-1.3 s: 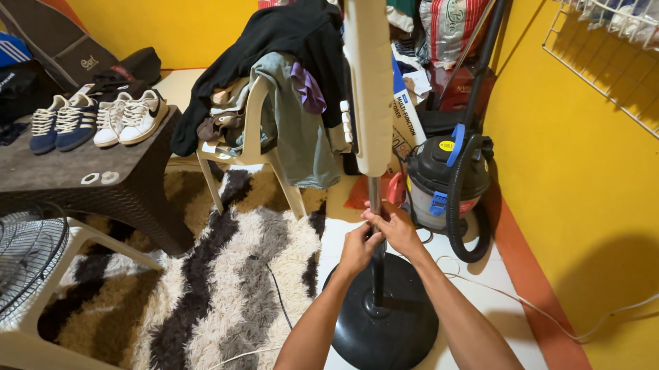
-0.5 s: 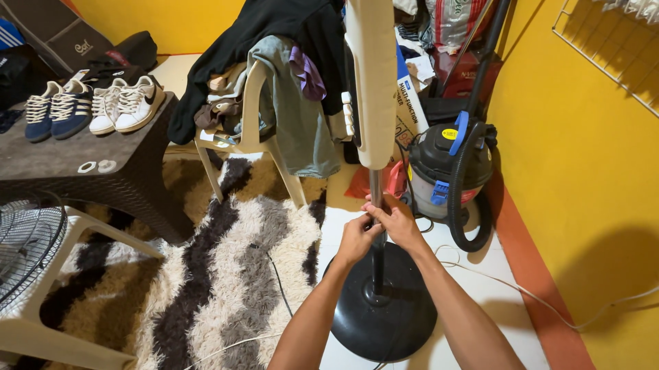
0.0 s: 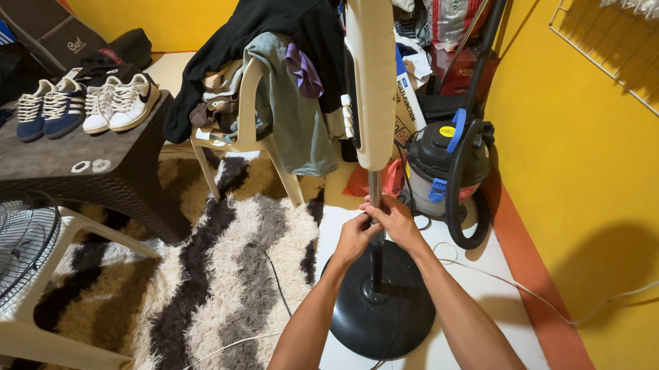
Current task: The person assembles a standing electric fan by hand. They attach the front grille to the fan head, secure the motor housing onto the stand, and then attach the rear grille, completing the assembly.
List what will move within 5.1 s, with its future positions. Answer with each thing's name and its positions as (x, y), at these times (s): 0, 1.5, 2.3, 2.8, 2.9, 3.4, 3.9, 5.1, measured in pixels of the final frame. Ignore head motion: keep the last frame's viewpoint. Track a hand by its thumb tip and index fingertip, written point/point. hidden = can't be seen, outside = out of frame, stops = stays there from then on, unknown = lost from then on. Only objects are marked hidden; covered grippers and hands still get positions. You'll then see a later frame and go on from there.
left hand: (380, 226)/(378, 222) (375, 194)/(374, 191) (376, 194)/(377, 190) (379, 194)/(379, 190) (379, 193)/(379, 189) (379, 193)/(379, 189) (379, 194)/(380, 189) (381, 198)/(378, 195)
right hand: (370, 208)/(367, 200) (364, 230)/(377, 200) (375, 237)/(378, 208) (378, 240)/(378, 205) (375, 240)/(374, 216) (372, 242)/(373, 225) (367, 240)/(377, 225) (364, 246)/(373, 205)

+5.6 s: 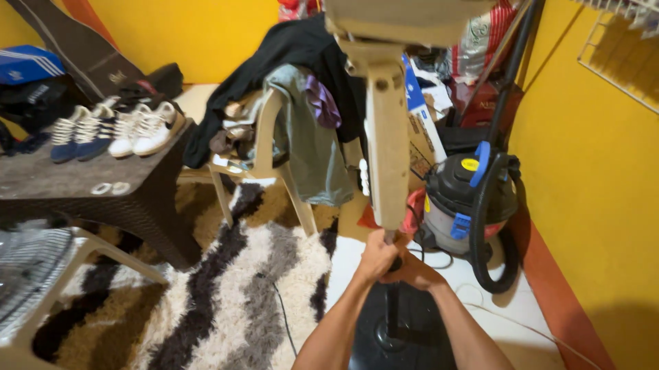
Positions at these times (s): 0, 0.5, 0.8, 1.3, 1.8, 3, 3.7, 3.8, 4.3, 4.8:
standing fan with white motor housing: (389, 200) (392, 191) (389, 184) (388, 178) (386, 178) (390, 180) (387, 178) (385, 175) (386, 177) (393, 178)
left hand: (406, 234)/(402, 242) (409, 228)/(406, 235) (408, 220)/(407, 226) (407, 213)/(408, 217) (403, 214)/(405, 215) (407, 217)/(411, 219) (409, 246)/(407, 245) (409, 247)/(408, 247) (403, 240)/(397, 249) (404, 239)/(399, 249)
right hand: (384, 280)/(376, 255) (381, 282)/(379, 265) (381, 285)/(382, 270) (376, 276)/(384, 261) (379, 284)/(394, 238) (380, 269)/(389, 263) (381, 288)/(379, 259) (380, 287)/(378, 270) (378, 279)/(377, 265) (380, 261)/(390, 252)

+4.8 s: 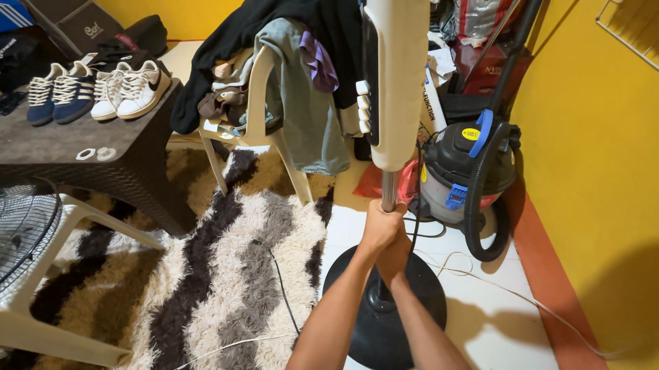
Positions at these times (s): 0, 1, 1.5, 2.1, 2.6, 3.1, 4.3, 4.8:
left hand: (403, 206)/(397, 217) (402, 213)/(412, 201) (399, 199)/(395, 215) (397, 196)/(394, 210) (396, 195)/(394, 212) (393, 197)/(392, 209) (397, 194)/(397, 208) (410, 207)/(398, 204)
right hand: (376, 228)/(387, 219) (372, 247)/(386, 205) (373, 243)/(376, 233) (374, 234)/(379, 228) (371, 240)/(376, 234) (370, 234)/(379, 226) (375, 237)/(381, 229) (374, 240)/(386, 215)

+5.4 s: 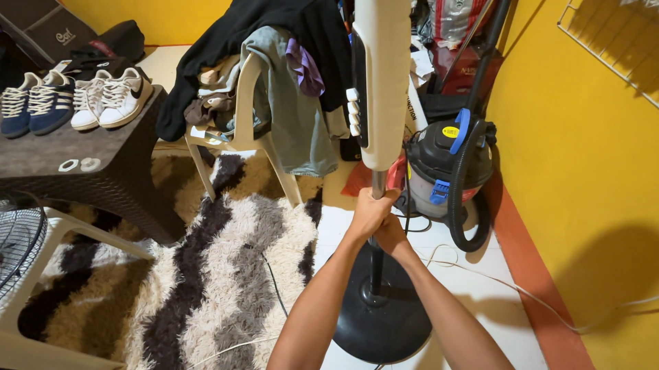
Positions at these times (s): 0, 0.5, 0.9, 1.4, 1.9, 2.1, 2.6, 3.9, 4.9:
standing fan with white motor housing: (381, 142) (382, 142) (381, 143) (382, 143) (383, 145) (385, 146) (387, 147) (365, 81) (362, 52)
left hand: (395, 191)/(384, 207) (398, 195)/(387, 210) (399, 171)/(396, 170) (405, 169)/(402, 173) (401, 162)/(401, 169) (401, 161)/(398, 166) (408, 168)/(404, 172) outside outside
right hand: (370, 223)/(372, 225) (370, 227)/(371, 226) (398, 160)/(435, 127) (353, 124)/(382, 61) (354, 117)/(387, 65) (356, 114)/(390, 64) (357, 126)/(385, 66) outside outside

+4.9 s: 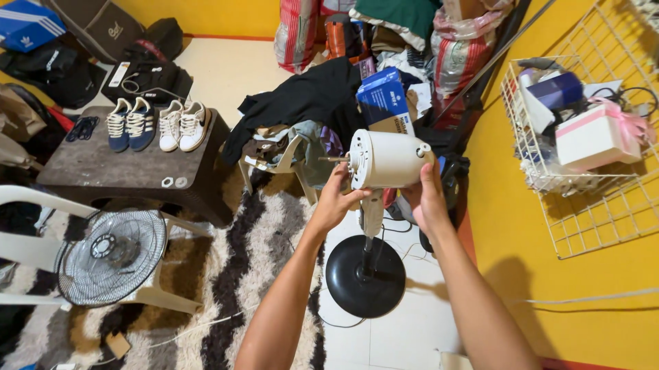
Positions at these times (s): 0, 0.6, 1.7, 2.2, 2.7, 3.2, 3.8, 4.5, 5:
standing fan with white motor housing: (374, 200) (375, 200) (372, 202) (373, 200) (373, 207) (373, 206) (373, 206) (387, 212) (383, 211)
left hand: (370, 193)/(355, 160) (364, 194)/(349, 159) (359, 200)/(357, 193) (369, 204)/(338, 172) (361, 191)/(341, 170) (319, 184)/(323, 169) (333, 135)/(350, 138) (388, 128)/(413, 133) (381, 126)/(408, 131)
right hand: (431, 165)/(419, 148) (435, 164)/(416, 150) (418, 170)/(413, 152) (420, 174)/(430, 150) (404, 186)/(438, 153) (393, 198)/(423, 174) (380, 190)/(408, 185) (407, 166)/(434, 168) (398, 165)/(429, 167)

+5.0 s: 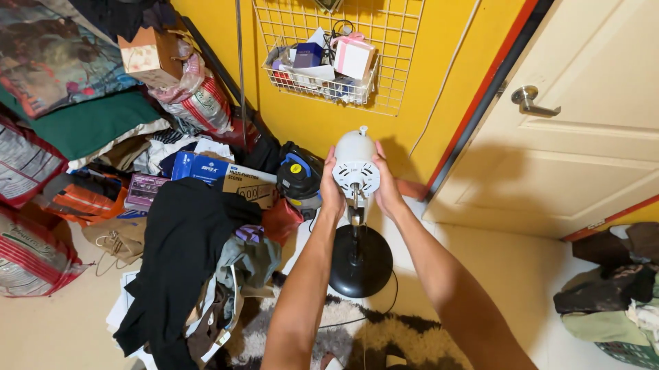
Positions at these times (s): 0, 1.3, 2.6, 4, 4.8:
standing fan with white motor housing: (357, 206) (368, 199) (373, 204) stops
left hand: (331, 159)/(335, 144) (371, 191)/(364, 179) (358, 153)/(355, 149) (363, 184)/(367, 177) (365, 218)/(356, 187)
right hand: (377, 155)/(376, 141) (377, 194)/(378, 183) (407, 162)/(401, 151) (397, 182)/(389, 184) (393, 213)/(397, 186)

